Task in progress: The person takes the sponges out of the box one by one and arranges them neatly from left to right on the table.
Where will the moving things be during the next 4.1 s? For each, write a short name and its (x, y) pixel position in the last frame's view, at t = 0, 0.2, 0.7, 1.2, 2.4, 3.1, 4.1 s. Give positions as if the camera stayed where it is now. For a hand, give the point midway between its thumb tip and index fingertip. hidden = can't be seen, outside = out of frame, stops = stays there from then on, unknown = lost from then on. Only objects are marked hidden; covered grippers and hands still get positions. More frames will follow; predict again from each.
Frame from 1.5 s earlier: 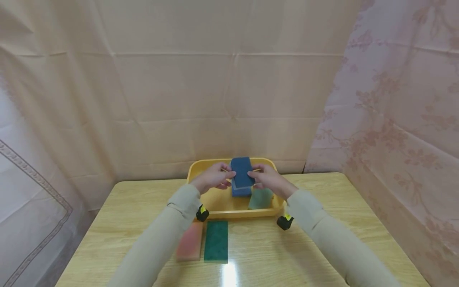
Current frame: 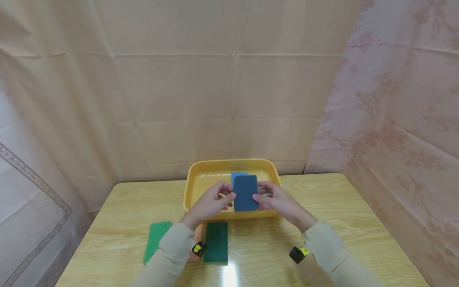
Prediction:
dark blue sponge: (245, 193) (245, 196) (242, 202) (241, 207) (241, 214) (241, 217) (244, 226)
left hand: (235, 194) (235, 196) (232, 202) (231, 207) (235, 214) (235, 218) (238, 225)
right hand: (254, 190) (253, 191) (252, 197) (251, 203) (251, 219) (252, 221) (254, 223)

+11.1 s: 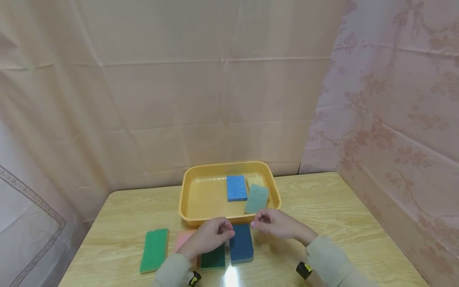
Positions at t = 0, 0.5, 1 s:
left hand: (235, 232) (243, 215) (246, 200)
right hand: (255, 226) (259, 191) (264, 184)

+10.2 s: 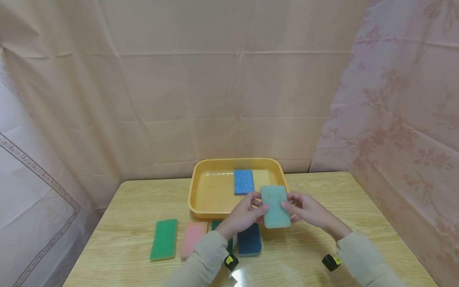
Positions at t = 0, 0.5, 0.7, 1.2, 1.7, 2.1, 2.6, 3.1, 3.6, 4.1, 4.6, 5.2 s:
pale green sponge: (275, 206) (278, 213) (278, 215) (279, 222) (279, 226) (277, 229) (274, 233) stops
left hand: (268, 202) (271, 209) (270, 211) (268, 217) (270, 221) (268, 224) (266, 228) (266, 229) (266, 229) (265, 227) (267, 235) (267, 236)
right hand: (281, 202) (284, 207) (285, 210) (284, 217) (285, 222) (283, 227) stops

